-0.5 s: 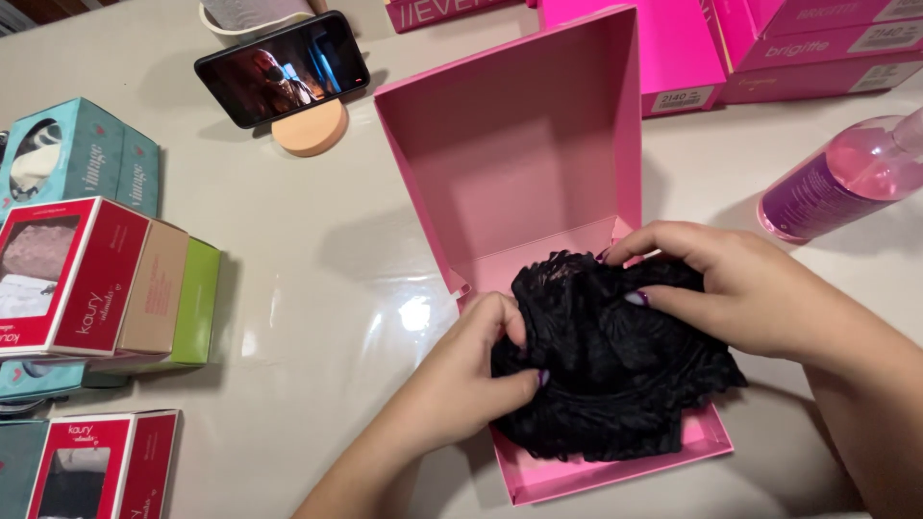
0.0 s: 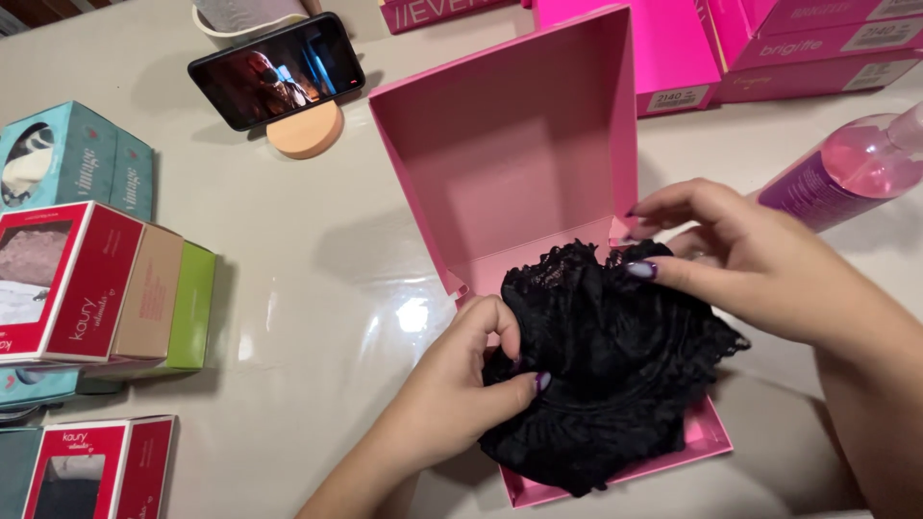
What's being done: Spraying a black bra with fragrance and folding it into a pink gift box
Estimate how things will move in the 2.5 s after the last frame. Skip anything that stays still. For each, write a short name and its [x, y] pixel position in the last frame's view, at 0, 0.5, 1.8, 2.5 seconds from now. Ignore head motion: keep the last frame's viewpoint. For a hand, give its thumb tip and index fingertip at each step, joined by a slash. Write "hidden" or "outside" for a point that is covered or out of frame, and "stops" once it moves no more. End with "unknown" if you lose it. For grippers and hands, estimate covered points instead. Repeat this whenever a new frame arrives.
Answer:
black lace bra: [603, 366] [600, 364] [595, 372] [576, 372]
left hand: [525, 381]/[508, 358] [533, 389]/[523, 370] [521, 345]/[540, 303] [468, 387]/[451, 364]
right hand: [654, 272]/[635, 219] [651, 271]/[638, 247] [669, 342]/[653, 315] [680, 335]/[680, 325]

